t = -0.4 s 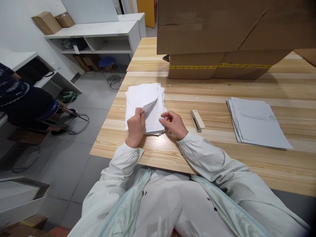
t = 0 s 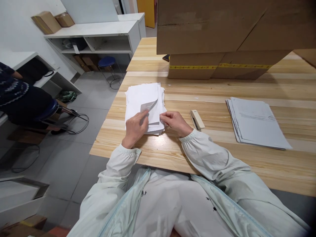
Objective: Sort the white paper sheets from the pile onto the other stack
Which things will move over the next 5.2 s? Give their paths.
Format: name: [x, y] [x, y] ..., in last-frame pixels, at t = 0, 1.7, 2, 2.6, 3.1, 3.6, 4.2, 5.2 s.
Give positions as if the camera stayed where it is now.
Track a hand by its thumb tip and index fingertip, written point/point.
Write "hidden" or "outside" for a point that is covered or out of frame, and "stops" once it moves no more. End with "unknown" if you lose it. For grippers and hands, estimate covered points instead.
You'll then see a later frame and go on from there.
white sheets with blank top page: [146, 105] [185, 131] [193, 133] [193, 135] [222, 134] [228, 158] [226, 156] [242, 160]
left hand: [146, 118]/[149, 112] [171, 119]/[179, 117] [174, 118]/[180, 117] [180, 137]/[182, 134] [197, 134]/[186, 115] [224, 159]/[221, 152] [206, 152]/[211, 140] [224, 163]/[229, 149]

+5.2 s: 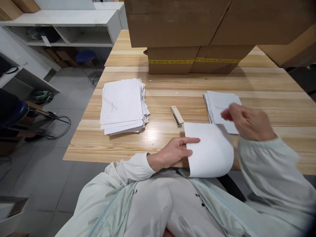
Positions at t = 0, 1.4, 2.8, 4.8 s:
white sheets with blank top page: [208, 149] [223, 112] stops
white sheets with diagonal scribble: [121, 102] [121, 102] [120, 102] [170, 115]
right hand: [226, 105]/[218, 116] [243, 118]/[240, 115] [137, 116]/[140, 117] [186, 118]/[188, 122]

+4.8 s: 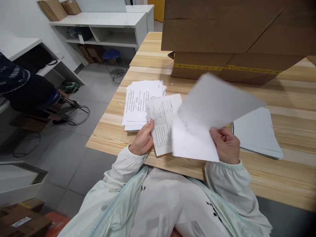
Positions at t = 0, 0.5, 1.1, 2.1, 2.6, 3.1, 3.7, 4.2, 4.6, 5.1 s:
cream stapler: [197, 121] [197, 121] [197, 121] [197, 121] [197, 121] [197, 121] [196, 121] [197, 123] [190, 112] [190, 110]
white sheets with diagonal scribble: [195, 122] [204, 127] [186, 133] [195, 135] [218, 161] [219, 161] [222, 167] [213, 160] [201, 153] [217, 121]
left hand: [155, 118]/[161, 116] [170, 133]/[175, 132] [173, 132]/[170, 130] [176, 134]/[173, 129] [201, 158]/[208, 155] [203, 160]/[209, 150] [204, 158]/[208, 148] [193, 157]/[198, 147] [185, 155]/[190, 146] [181, 138]/[190, 125]
right hand: [211, 128]/[211, 132] [198, 137]/[199, 129] [190, 135]/[189, 132] [200, 141]/[201, 133] [234, 148]/[231, 149] [233, 148]/[234, 145] [187, 112]/[183, 114] [197, 110]/[197, 110] [186, 107]/[189, 102] [234, 134]/[236, 141]

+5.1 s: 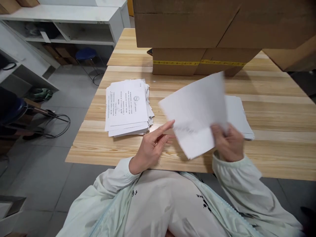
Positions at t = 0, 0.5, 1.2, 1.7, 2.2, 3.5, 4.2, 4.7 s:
white sheets with diagonal scribble: [197, 115] [226, 118] stops
printed sheets with round logo: [127, 103] [127, 103] [146, 110] [142, 109] [143, 110] [164, 113] [170, 134] [166, 128]
left hand: [166, 136]/[174, 123] [134, 124]/[133, 113] [142, 126]/[145, 129] [148, 122]/[143, 122] [146, 120]/[143, 121] [120, 116]/[120, 106] [154, 125]/[161, 123] [149, 117]/[159, 116]
right hand: [214, 126]/[216, 131] [233, 121]/[238, 114] [159, 110]/[150, 111] [148, 122]/[143, 111] [147, 123]/[143, 111] [166, 122]/[167, 118] [185, 133]/[183, 132] unknown

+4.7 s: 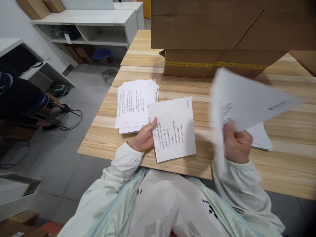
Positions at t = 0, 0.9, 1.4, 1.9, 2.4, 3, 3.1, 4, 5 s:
printed sheets with round logo: [174, 129] [183, 127] [189, 129] [192, 125] [202, 148] [203, 137] [205, 137] [209, 151] [255, 115]
left hand: [158, 117]/[167, 117] [173, 130]/[171, 130] [175, 127]/[172, 127] [176, 124]/[171, 110] [190, 147]/[193, 143] [186, 137]/[190, 129] [186, 136]/[190, 128] [191, 147]/[195, 137] [148, 121]/[147, 115]

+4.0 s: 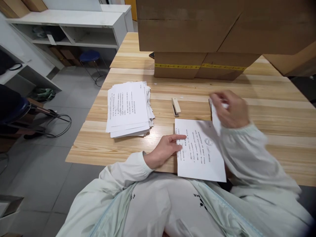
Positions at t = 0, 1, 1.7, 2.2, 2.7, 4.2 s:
printed sheets with round logo: [199, 149] [239, 113] [231, 121] stops
left hand: [183, 147]/[186, 137] [139, 124]/[138, 117] [138, 126]/[136, 121] [135, 124]/[134, 114] [132, 118]/[134, 120] [136, 112]/[133, 111]
right hand: [210, 98]/[206, 99] [251, 125]/[252, 128] [210, 120]/[209, 117] [148, 118]/[147, 118] [143, 103]/[144, 113] [131, 126]/[132, 104]

